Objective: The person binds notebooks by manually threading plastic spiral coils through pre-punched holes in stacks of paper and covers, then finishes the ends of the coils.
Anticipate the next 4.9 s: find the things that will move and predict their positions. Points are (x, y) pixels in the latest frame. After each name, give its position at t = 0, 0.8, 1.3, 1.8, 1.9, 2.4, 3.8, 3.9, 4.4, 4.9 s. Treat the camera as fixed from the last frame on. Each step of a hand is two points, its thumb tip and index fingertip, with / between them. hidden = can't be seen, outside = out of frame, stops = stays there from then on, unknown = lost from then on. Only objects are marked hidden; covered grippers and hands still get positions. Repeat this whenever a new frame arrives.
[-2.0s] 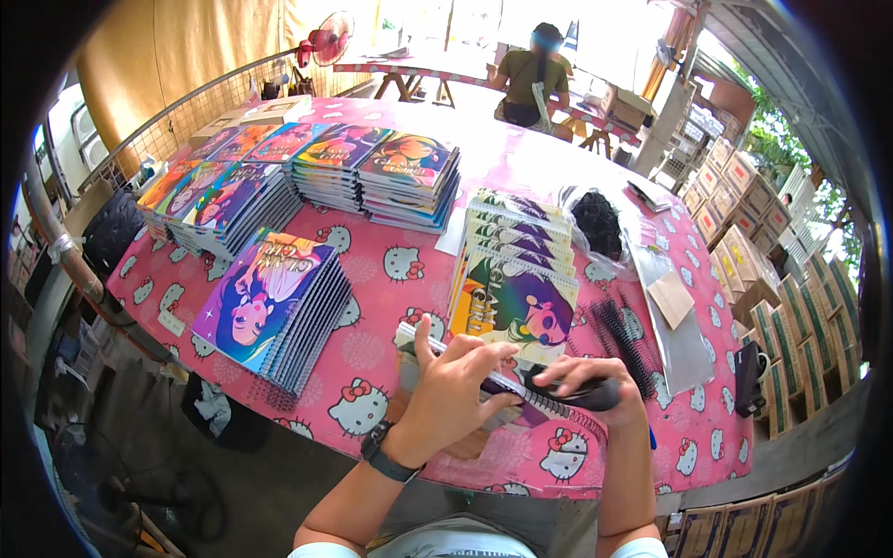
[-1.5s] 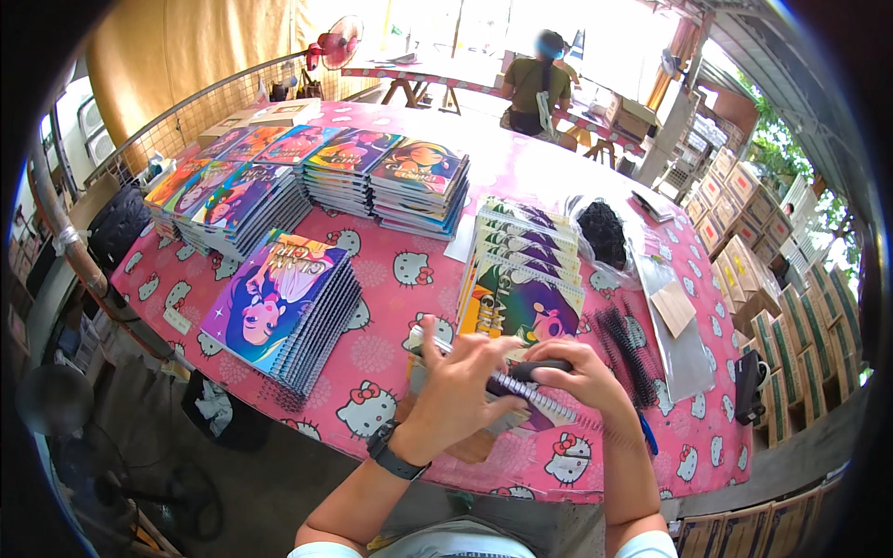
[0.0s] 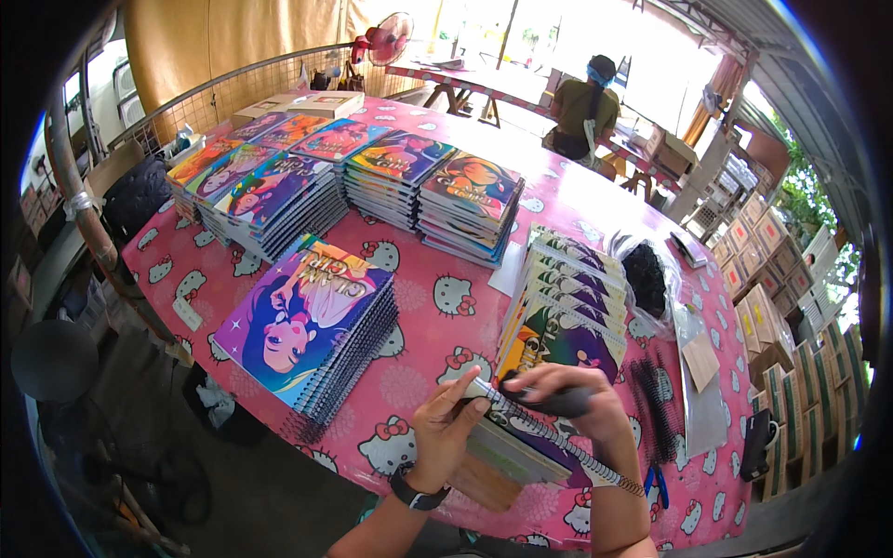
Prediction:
Glam Girl notebook: (537, 439) (615, 497) (595, 524) (288, 265) (266, 292) (289, 304) (311, 325) stops
Glam Girl notebook: (561, 352) (561, 352) (561, 352) (561, 352) (561, 352) (547, 357) (455, 403) (463, 408) (536, 444) (476, 407)
black rubber pad: (554, 400) (648, 485) stops
black spiral coil: (561, 442) (613, 488) (385, 390) (195, 247) (215, 267) (253, 278) hidden hidden hidden hidden
black spiral coil: hidden hidden hidden hidden hidden hidden hidden hidden (623, 458) (598, 467)
left hand: (485, 402)/(474, 366) (562, 468)/(576, 454) (596, 501)/(605, 483) (174, 295)/(184, 281) (188, 324)/(183, 308) (213, 325)/(213, 305) (414, 401)/(420, 359) (416, 376)/(417, 343) (559, 459)/(551, 391) (559, 463)/(569, 431)
right hand: (573, 404)/(532, 395) (652, 480)/(675, 456) (605, 509)/(619, 495) (638, 381)/(646, 366) (597, 376)/(612, 363) (580, 374)/(592, 373) (594, 438)/(594, 428) (626, 398)/(634, 390) (620, 463)/(625, 442) (585, 470)/(583, 459)

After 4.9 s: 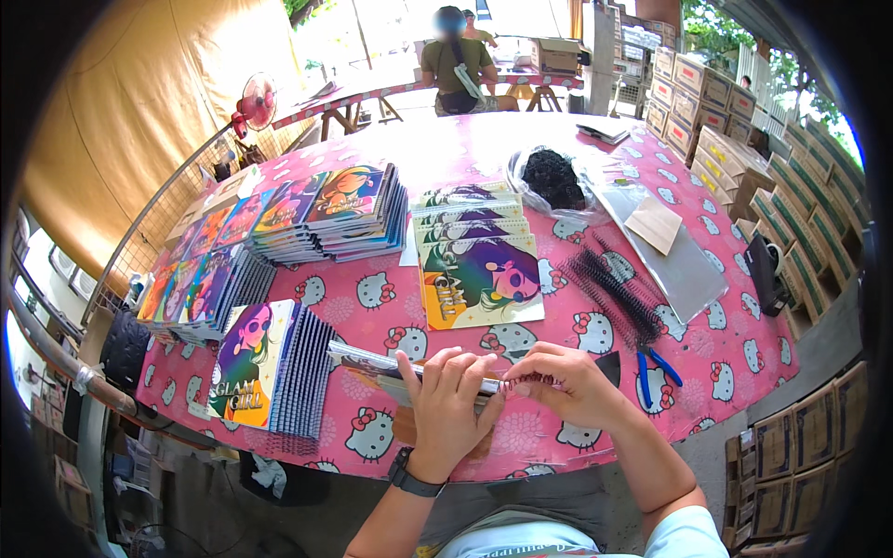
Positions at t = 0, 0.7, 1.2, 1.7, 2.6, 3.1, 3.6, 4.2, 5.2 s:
Glam Girl notebook: (391, 370) (389, 369) (391, 367) (397, 369) (410, 371) (412, 372) (405, 375) (406, 374) (456, 388)
black rubber pad: (607, 368) (607, 368) (607, 368) (581, 378) (555, 347) (547, 365) (547, 365) (547, 365) (525, 379)
black spiral coil: (533, 379) (524, 383) (531, 397) (540, 401) (563, 393) (573, 403) (568, 411) (566, 420) (593, 428)
left hand: (503, 389)/(490, 357) (481, 394)/(479, 382) (502, 398)/(494, 386) (500, 385)/(491, 389) (523, 403)/(519, 384) (517, 408)/(517, 389) (509, 403)/(510, 390) (512, 410)/(508, 389) (485, 398)/(463, 357)
right hand: (520, 387)/(512, 377) (523, 385)/(500, 375) (515, 404)/(502, 374) (572, 396)/(596, 359) (558, 368)/(565, 338) (552, 407)/(549, 390) (571, 380)/(560, 364) (545, 388)/(559, 340) (520, 371)/(505, 367)

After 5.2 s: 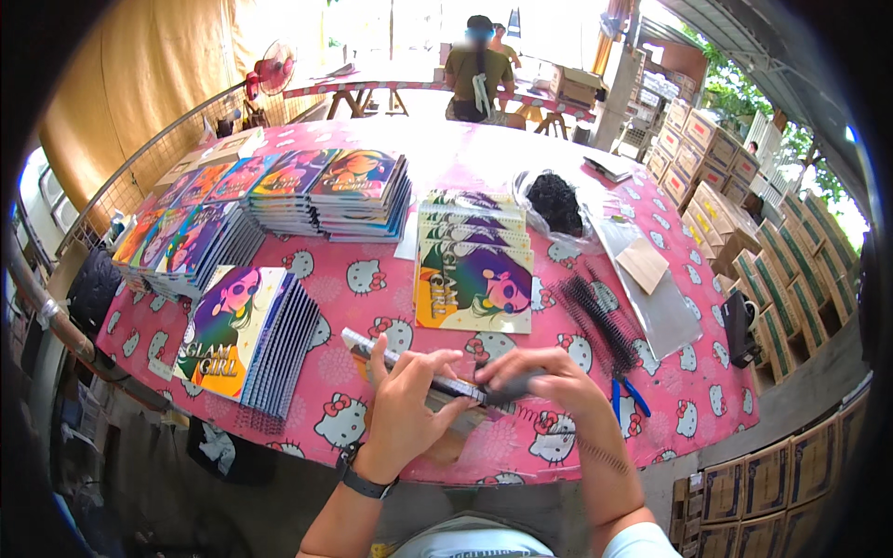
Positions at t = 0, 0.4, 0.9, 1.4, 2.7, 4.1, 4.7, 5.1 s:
Glam Girl notebook: (446, 385) (446, 385) (455, 382) (464, 399) (460, 396) (429, 388) (434, 379) (423, 380)
black rubber pad: (512, 386) (512, 373) (503, 408) (567, 362) (531, 377) (497, 385) (453, 349) (437, 375)
black spiral coil: (575, 441) (559, 419) (555, 421) (552, 422) (557, 430) (535, 425) (510, 401) (494, 408)
left hand: (472, 400)/(460, 355) (468, 400)/(455, 353) (471, 390)/(477, 370) (476, 400)/(477, 377) (454, 386)/(459, 377) (433, 401)/(415, 376) (413, 381)/(383, 359) (394, 375)/(353, 344)
right hand: (514, 377)/(494, 372) (539, 383)/(500, 372) (522, 450)/(503, 430) (574, 403)/(565, 365) (526, 400)/(531, 376) (508, 403)/(488, 383) (470, 375)/(456, 364) (446, 364)/(439, 353)

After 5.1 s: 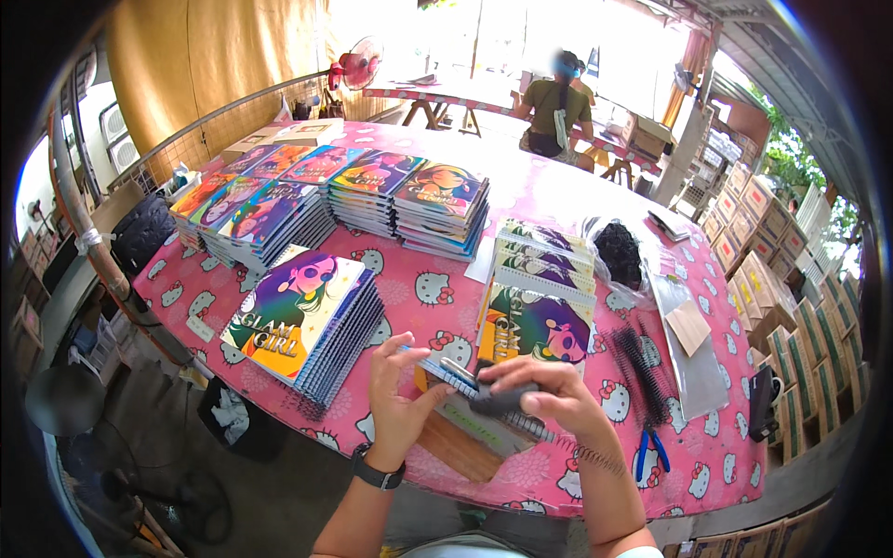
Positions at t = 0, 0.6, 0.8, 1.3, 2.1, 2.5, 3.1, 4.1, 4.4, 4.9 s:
Glam Girl notebook: (481, 399) (516, 414) (515, 412) (517, 412) (564, 444) (559, 438) (326, 279) (302, 314) (298, 303) (298, 303)
Glam Girl notebook: (536, 328) (536, 328) (536, 328) (536, 328) (536, 328) (536, 328) (536, 328) (536, 328) (536, 328) (554, 326)
black rubber pad: (502, 396) (520, 363) (509, 358) (476, 362) (618, 400) stops
black spiral coil: (547, 435) (544, 419) (541, 416) (529, 414) (590, 447) (507, 377) (400, 281) (344, 343) (336, 325) (336, 325)
left hand: (454, 389)/(423, 352) (449, 370)/(434, 336) (444, 367)/(438, 338) (443, 365)/(440, 341) (551, 438)/(551, 419) (548, 435)/(546, 400) (222, 326)/(207, 298) (217, 316)/(243, 306) (168, 360)/(169, 343) (301, 431)/(264, 378)
right hand: (513, 388)/(505, 376) (521, 371)/(509, 361) (531, 369)/(506, 363) (496, 362)/(484, 356) (562, 450)/(580, 425) (559, 440)/(578, 420) (396, 170)/(389, 172) (378, 300)/(360, 269) (484, 292)/(490, 268) (584, 329)/(592, 325)

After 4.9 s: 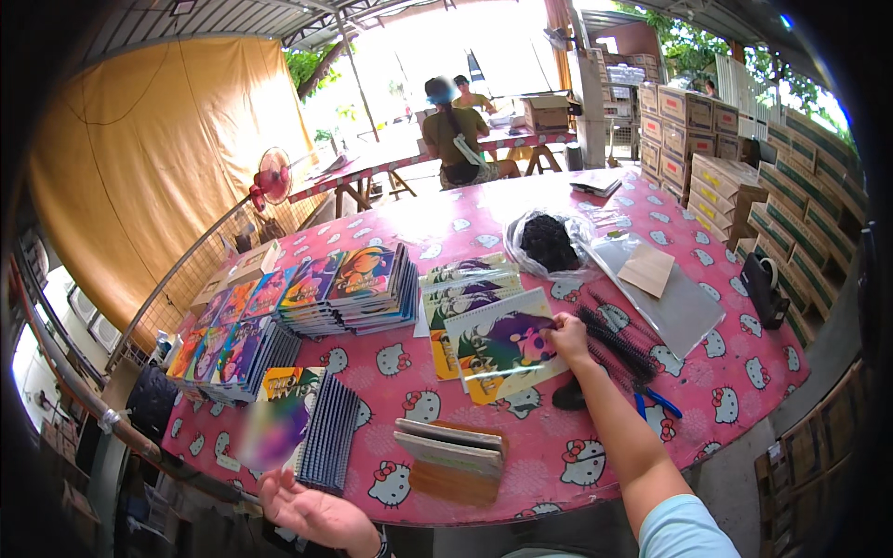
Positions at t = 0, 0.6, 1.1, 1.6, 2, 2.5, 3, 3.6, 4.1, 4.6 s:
Glam Girl notebook: (507, 345) (456, 413) (445, 432) (450, 438) (465, 436) (426, 428) (418, 428) (420, 435) (420, 430) (420, 427)
black spiral coil: hidden hidden hidden hidden (589, 330) (547, 433) (533, 444) (530, 455) (568, 456) (555, 446)
left hand: (294, 503)/(261, 477) (396, 420)/(385, 401) (370, 422)/(364, 394) (381, 414)/(385, 400) (480, 443)/(425, 396) (518, 454)/(504, 428) (498, 451)/(499, 444) (496, 453)/(496, 449) (513, 452)/(507, 440) (507, 436)/(505, 434)
right hand: (540, 331)/(547, 323) (531, 430)/(546, 415) (504, 452)/(516, 413) (581, 345)/(589, 341) (600, 329)/(593, 311) (544, 444)/(531, 426) (534, 446)/(520, 437) (535, 455)/(517, 445) (547, 418)/(548, 382) (560, 416)/(574, 385)

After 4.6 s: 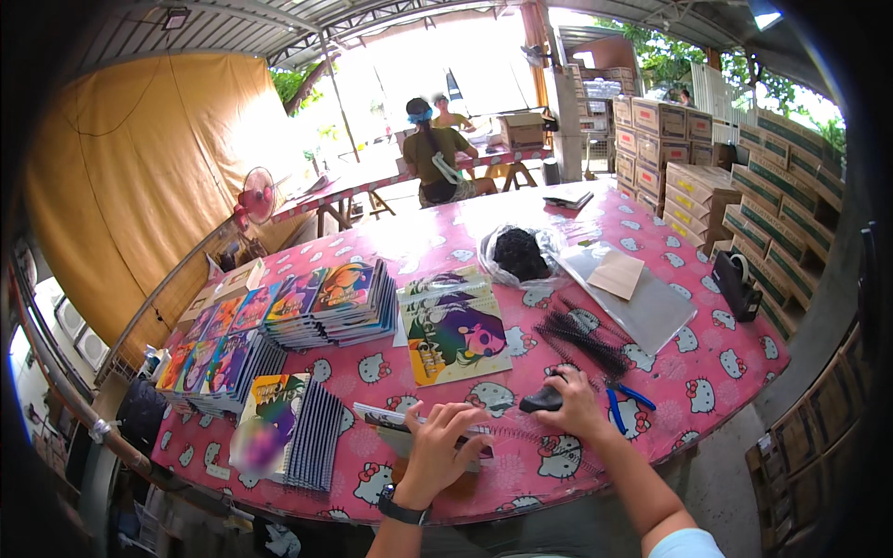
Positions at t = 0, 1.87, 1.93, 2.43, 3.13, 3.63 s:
Glam Girl notebook: (400, 421) (443, 433) (445, 434) (436, 432) (443, 427) (443, 426)
black rubber pad: (544, 398) (475, 395) (479, 399) (448, 411) (438, 404) (423, 403)
black spiral coil: (530, 437) (520, 438) (518, 435) (496, 434) (495, 428) (483, 423)
left hand: (483, 428)/(481, 427) (457, 437)/(440, 416) (459, 438)/(440, 415) (459, 439)/(429, 397) (417, 422)/(368, 401) (393, 421)/(373, 403)
right hand: (538, 414)/(550, 384) (490, 415)/(483, 404) (489, 409)/(485, 398) (489, 410)/(464, 415) (459, 400)/(448, 405) (444, 400)/(443, 404)

